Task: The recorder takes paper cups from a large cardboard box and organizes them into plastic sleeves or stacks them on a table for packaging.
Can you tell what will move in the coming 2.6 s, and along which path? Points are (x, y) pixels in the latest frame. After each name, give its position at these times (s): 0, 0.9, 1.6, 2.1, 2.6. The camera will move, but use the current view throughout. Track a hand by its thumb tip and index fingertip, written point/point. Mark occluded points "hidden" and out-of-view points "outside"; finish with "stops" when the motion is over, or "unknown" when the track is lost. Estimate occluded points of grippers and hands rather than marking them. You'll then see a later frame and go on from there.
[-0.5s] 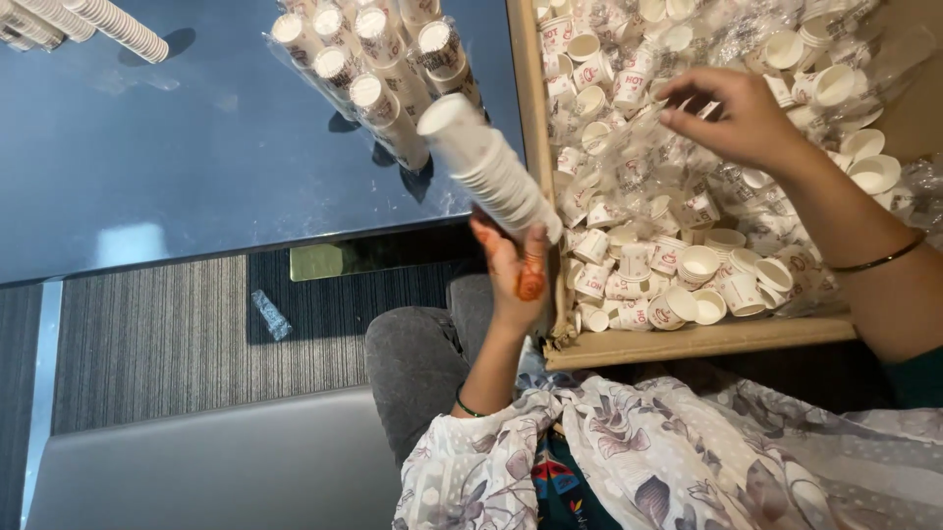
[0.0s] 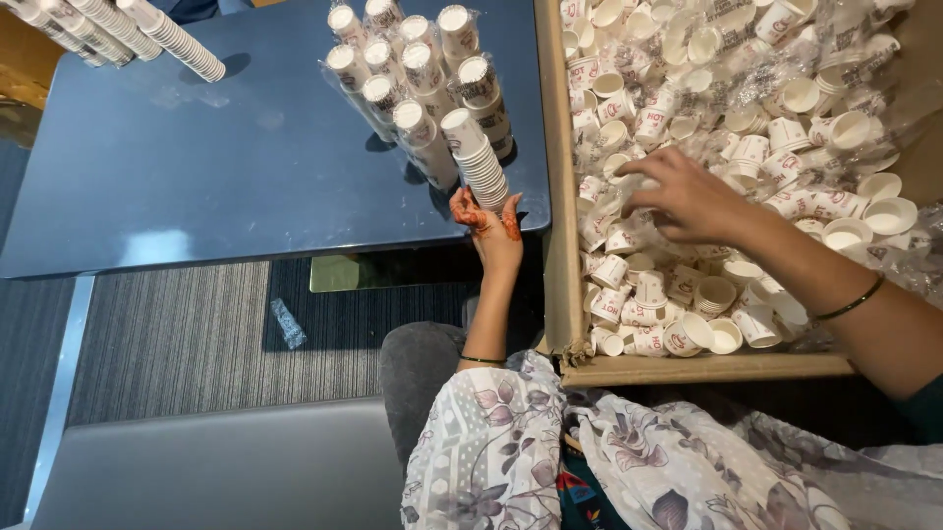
clear plastic sleeve: hidden (704, 53) (695, 177) (607, 279) (541, 290)
left hand: (514, 193)/(463, 187) (558, 196)/(518, 166) (535, 185)/(526, 168) (525, 189)/(524, 176) (513, 191)/(500, 183)
right hand: (656, 220)/(630, 213) (761, 72)/(758, 73) (854, 69)/(890, 28) (607, 155)/(596, 137) (545, 198)/(533, 179)

